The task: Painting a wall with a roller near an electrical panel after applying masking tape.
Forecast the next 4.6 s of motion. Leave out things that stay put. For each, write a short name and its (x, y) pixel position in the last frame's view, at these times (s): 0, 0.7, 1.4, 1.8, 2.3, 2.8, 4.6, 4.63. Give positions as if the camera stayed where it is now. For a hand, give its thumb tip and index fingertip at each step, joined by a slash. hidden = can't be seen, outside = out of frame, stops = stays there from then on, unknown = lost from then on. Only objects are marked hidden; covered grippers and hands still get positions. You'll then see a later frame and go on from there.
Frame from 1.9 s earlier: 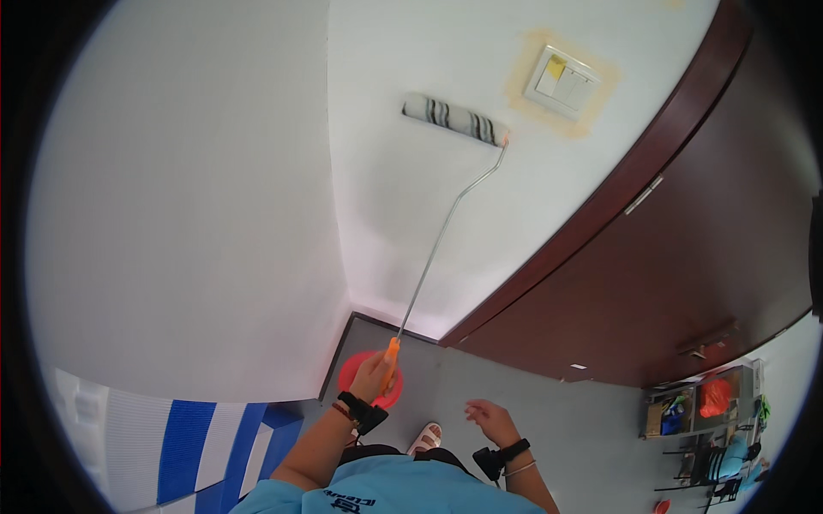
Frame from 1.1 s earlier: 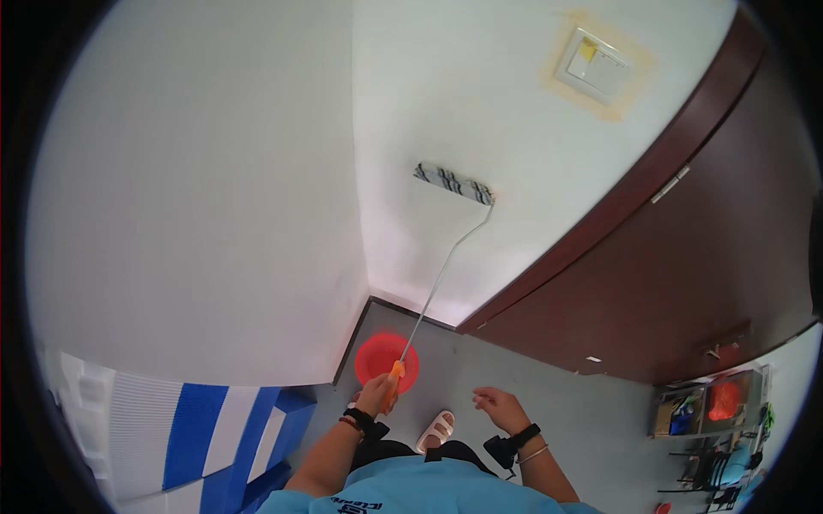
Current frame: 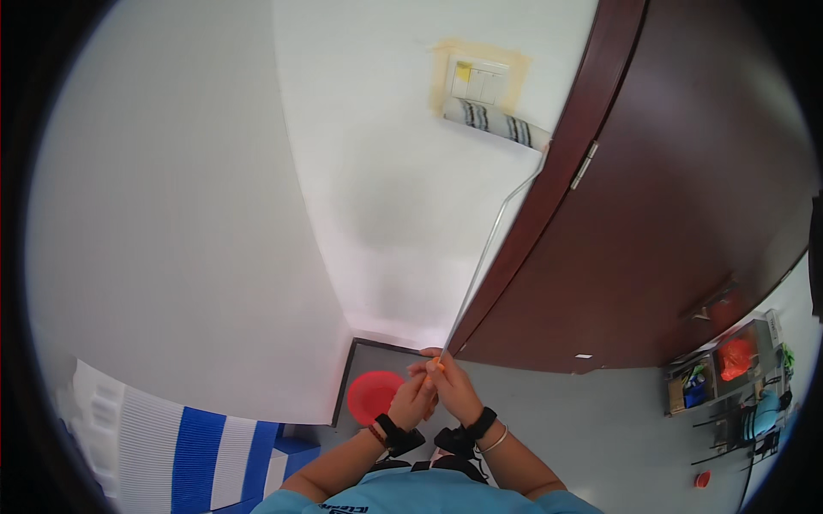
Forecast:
paint roller with orange handle: (494, 230) (468, 252) (450, 303) (447, 315) (452, 307) (504, 228) (469, 318) (469, 318)
left hand: (429, 378)/(440, 382) (426, 382)/(438, 387) (413, 409)/(422, 413) (413, 415)/(422, 416) (421, 419)/(424, 415) (469, 374)/(475, 366) (433, 423)/(435, 414) (433, 423)/(435, 414)
right hand: (429, 364)/(421, 353) (425, 368)/(420, 366) (411, 397)/(410, 396) (410, 405)/(410, 405) (416, 408)/(415, 408) (467, 352)/(461, 343) (429, 406)/(431, 408) (429, 407)/(431, 409)

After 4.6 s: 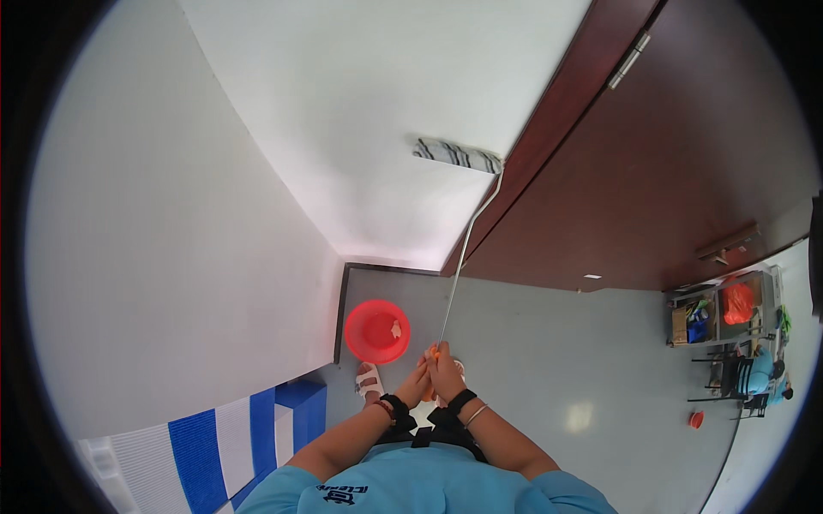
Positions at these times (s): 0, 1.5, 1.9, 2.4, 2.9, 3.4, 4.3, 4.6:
paint roller with orange handle: (465, 242) (442, 273) (409, 262) (423, 260) (421, 257) (348, 253) (258, 257) (256, 253)
left hand: (433, 370)/(434, 356) (363, 382)/(354, 358) (341, 370)/(334, 345) (348, 358)/(342, 335) (352, 350)/(344, 333) (302, 371)/(294, 358) (277, 376)/(271, 374) (287, 384)/(281, 381)
right hand: (426, 352)/(429, 352) (366, 356)/(356, 352) (347, 341)/(336, 339) (358, 327)/(345, 329) (361, 319)/(350, 325) (302, 335)/(299, 347) (260, 345)/(269, 359) (264, 361)/(275, 369)

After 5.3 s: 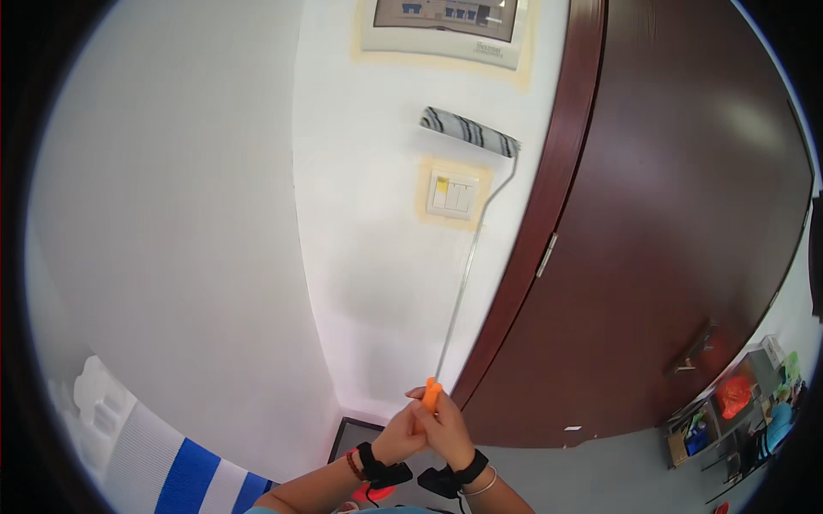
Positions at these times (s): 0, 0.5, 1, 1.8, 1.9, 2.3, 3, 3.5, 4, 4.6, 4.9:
paint roller with orange handle: (475, 240) (490, 250) (513, 196) (502, 267) (529, 250) (557, 224) (524, 325) (521, 362) (550, 289) (538, 286) (526, 312)
left hand: (432, 431)/(438, 403) (402, 447)/(404, 433) (343, 437)/(344, 431) (336, 438)/(336, 430) (333, 438)/(333, 429) (340, 440)/(339, 431) (354, 440)/(356, 432) (355, 439)/(356, 431) unknown
right hand: (414, 405)/(413, 397) (446, 388)/(444, 386) (478, 330)/(477, 340) (454, 396)/(455, 397) (469, 385)/(469, 386) (503, 344)/(502, 346) (479, 437)/(481, 438) (481, 470)/(484, 469) (494, 411)/(495, 414) (484, 412)/(483, 414) (471, 430)/(474, 431)

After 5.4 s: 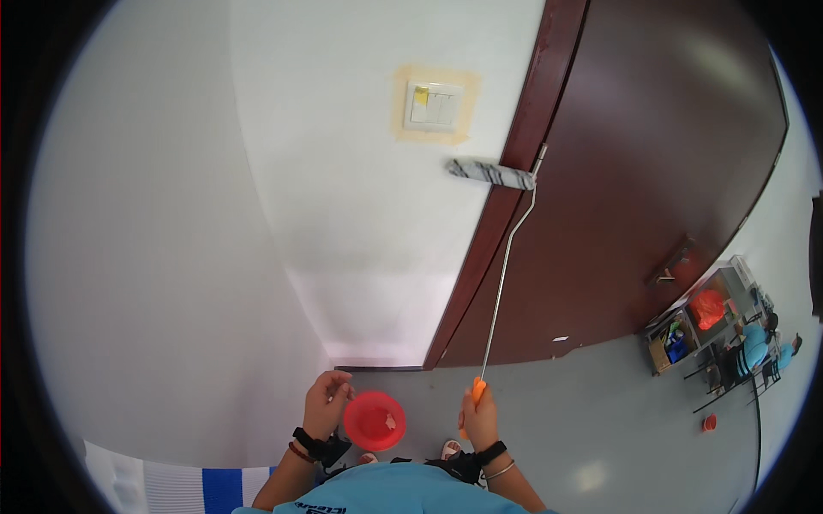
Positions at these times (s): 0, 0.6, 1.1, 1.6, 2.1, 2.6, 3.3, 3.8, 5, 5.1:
paint roller with orange handle: (504, 271) (581, 202) (556, 124) (557, 120) (564, 126) (583, 128) (609, 75) (652, 73) (554, 25) (558, 29)
left hand: (346, 387)/(348, 379) (330, 378)/(331, 371) (323, 373)/(324, 365) (315, 376)/(314, 366) (333, 387)/(332, 379) (355, 408)/(355, 401) (349, 423)/(348, 416) (356, 425)/(355, 418) (353, 428)/(353, 420) (351, 430)/(351, 423)
right hand: (465, 392)/(469, 392) (518, 341)/(518, 342) (507, 265)/(507, 273) (504, 264)/(502, 270) (510, 258)/(507, 260) (534, 237)/(533, 235) (558, 179)/(555, 184) (590, 180)/(594, 186) (558, 173)/(574, 163) (548, 165)/(563, 156)

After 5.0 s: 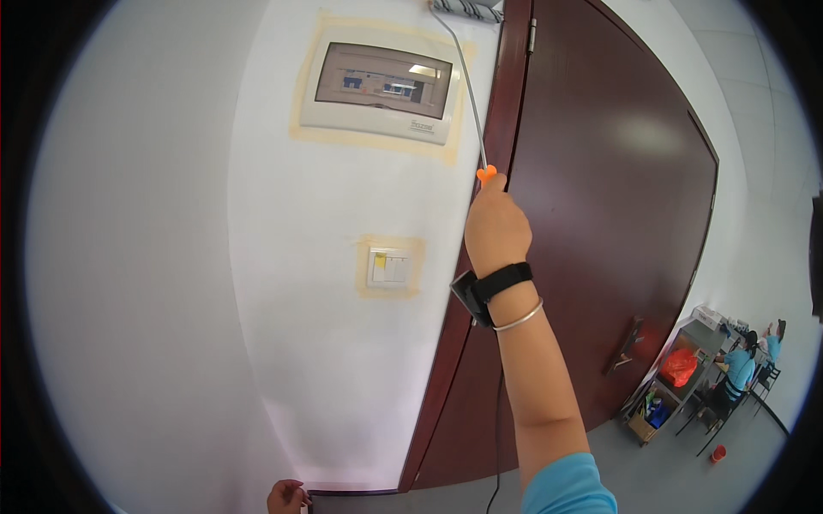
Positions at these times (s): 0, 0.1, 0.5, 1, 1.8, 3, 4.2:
paint roller with orange handle: (471, 100) (473, 102) (449, 125) (426, 162) (453, 308) (502, 258) (502, 268)
left hand: (299, 490)/(300, 484) (297, 493)/(297, 486) (283, 506)/(284, 499) outside outside/(284, 511) (317, 494)/(317, 487) (292, 507)/(291, 500)
right hand: (485, 203)/(496, 194) (476, 198)/(487, 190) (439, 230)/(448, 228) (391, 279)/(407, 282) (415, 436)/(424, 426) (474, 375)/(454, 389) (446, 388)/(437, 398)

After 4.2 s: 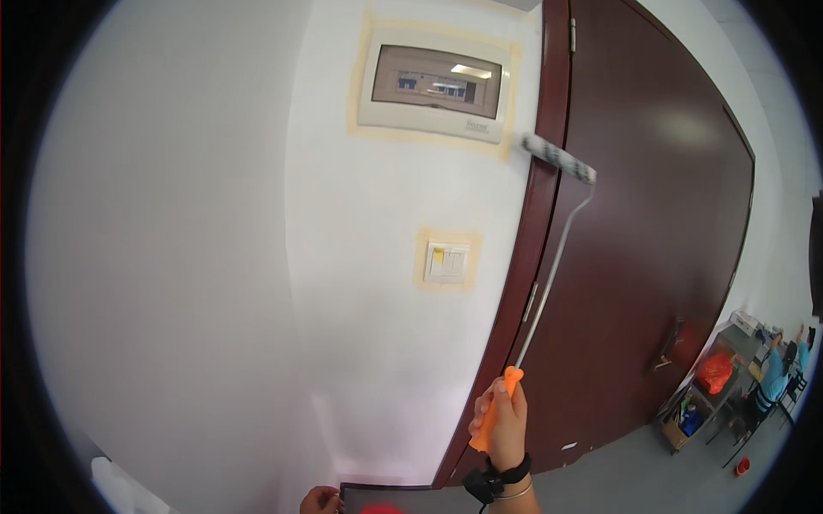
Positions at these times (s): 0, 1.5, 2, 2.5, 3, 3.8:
paint roller with orange handle: (556, 267) (518, 101) (501, 113) (458, 111) (456, 78) (384, 56)
left hand: (337, 498)/(338, 491) (343, 483)/(343, 477) (347, 484)/(347, 480) (329, 490)/(330, 485) (324, 496)/(325, 490) (313, 511)/(314, 506)
right hand: (501, 381)/(493, 391) (510, 165)/(508, 188) (499, 187)/(497, 212) (445, 185)/(445, 210) (449, 140)/(450, 166) (369, 119)/(371, 139)

